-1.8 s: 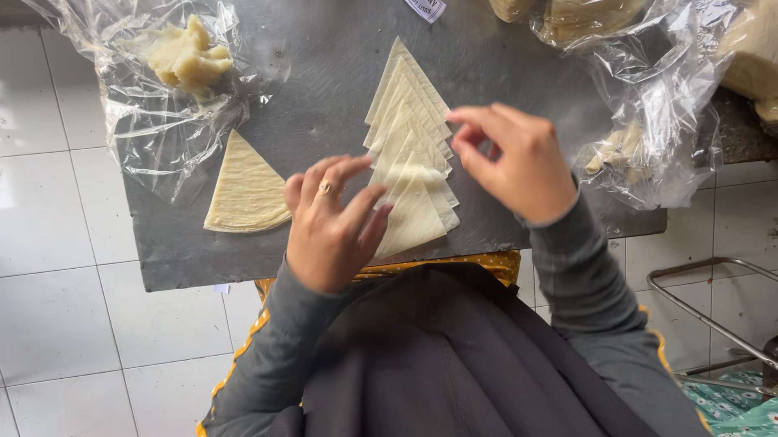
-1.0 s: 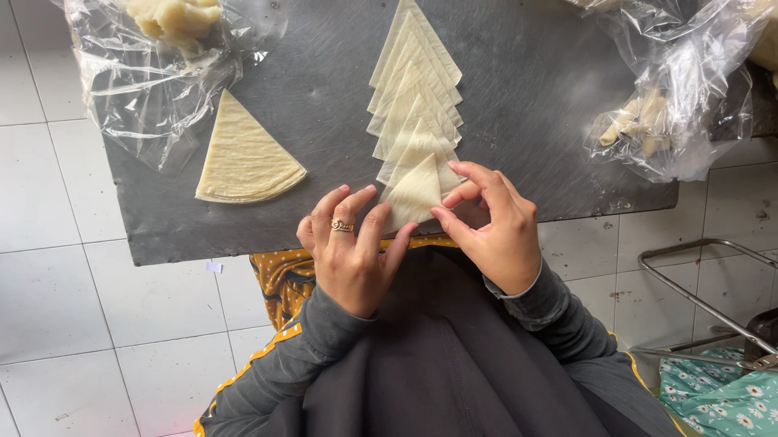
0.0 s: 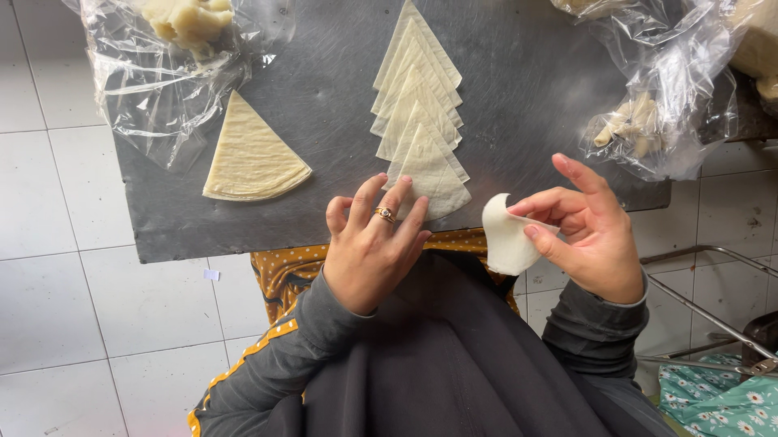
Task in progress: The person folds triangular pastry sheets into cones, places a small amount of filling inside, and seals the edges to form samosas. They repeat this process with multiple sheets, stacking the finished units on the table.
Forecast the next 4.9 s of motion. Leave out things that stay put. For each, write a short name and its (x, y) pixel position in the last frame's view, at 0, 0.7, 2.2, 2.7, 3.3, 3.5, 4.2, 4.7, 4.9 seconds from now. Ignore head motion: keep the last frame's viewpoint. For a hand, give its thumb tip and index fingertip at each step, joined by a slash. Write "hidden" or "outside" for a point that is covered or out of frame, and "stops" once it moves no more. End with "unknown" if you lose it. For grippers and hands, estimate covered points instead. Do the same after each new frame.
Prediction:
thin triangular pastry sheet: (511, 237) (524, 168) (524, 136) stops
left hand: (423, 230)/(423, 197) (397, 139)/(389, 140) (403, 130)/(392, 131) (400, 123)/(394, 119) (400, 110)/(399, 114) (399, 106)/(398, 110) (399, 97)/(398, 94) (386, 105)/(398, 85) (374, 112)/(388, 88)
right hand: (530, 229)/(557, 153) (546, 160)/(589, 92) (428, 116)/(439, 32) (429, 118)/(440, 37) (430, 112)/(442, 35) (428, 112)/(441, 33) (433, 94)/(447, 17) (447, 96)/(445, 28) (470, 91)/(442, 60)

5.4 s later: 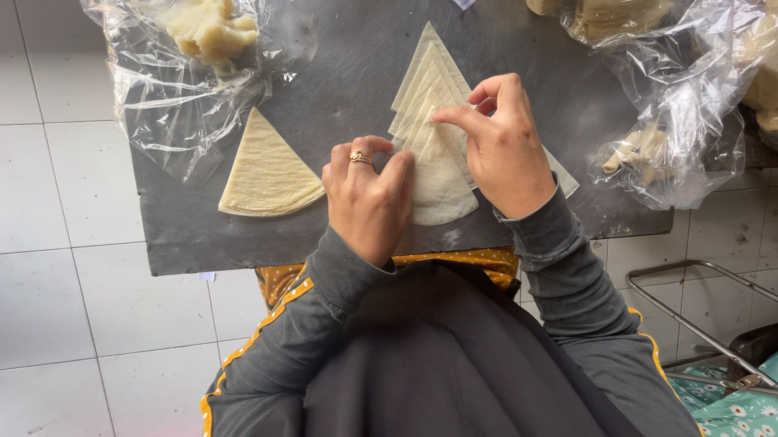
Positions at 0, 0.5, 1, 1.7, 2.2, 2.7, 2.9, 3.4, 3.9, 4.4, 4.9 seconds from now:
thin triangular pastry sheet: (562, 178) (562, 178) (562, 178) (525, 205) (472, 271) (438, 214) (441, 213) (439, 193) (438, 200) (441, 206) (448, 208)
left hand: (400, 170)/(407, 155) (399, 167)/(405, 155) (392, 176)/(404, 148) (445, 240)/(446, 216) (458, 277)/(459, 251) (418, 207)/(407, 151) (418, 207)/(422, 179) (415, 187)/(425, 180) (416, 202)/(416, 196) (418, 207)/(413, 202) (461, 241)/(446, 194)
right hand: (477, 126)/(438, 114) (479, 118)/(440, 98) (537, 109)/(529, 67) (541, 218)/(559, 170) (497, 279)/(507, 211) (467, 215)/(492, 158) (469, 211)/(493, 153) (467, 197)/(489, 143) (467, 206)/(489, 153) (474, 204)/(490, 157) (486, 184)/(435, 170)

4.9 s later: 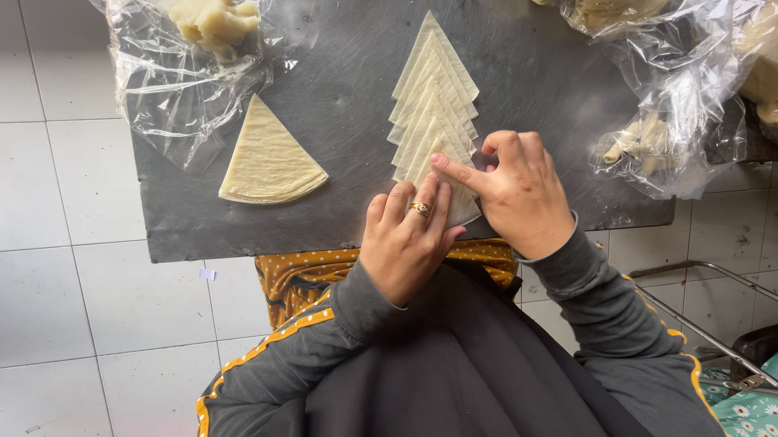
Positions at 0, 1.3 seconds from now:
left hand: (458, 227)/(444, 180) (330, 175)/(305, 148)
right hand: (483, 171)/(433, 157) (263, 37)/(196, 41)

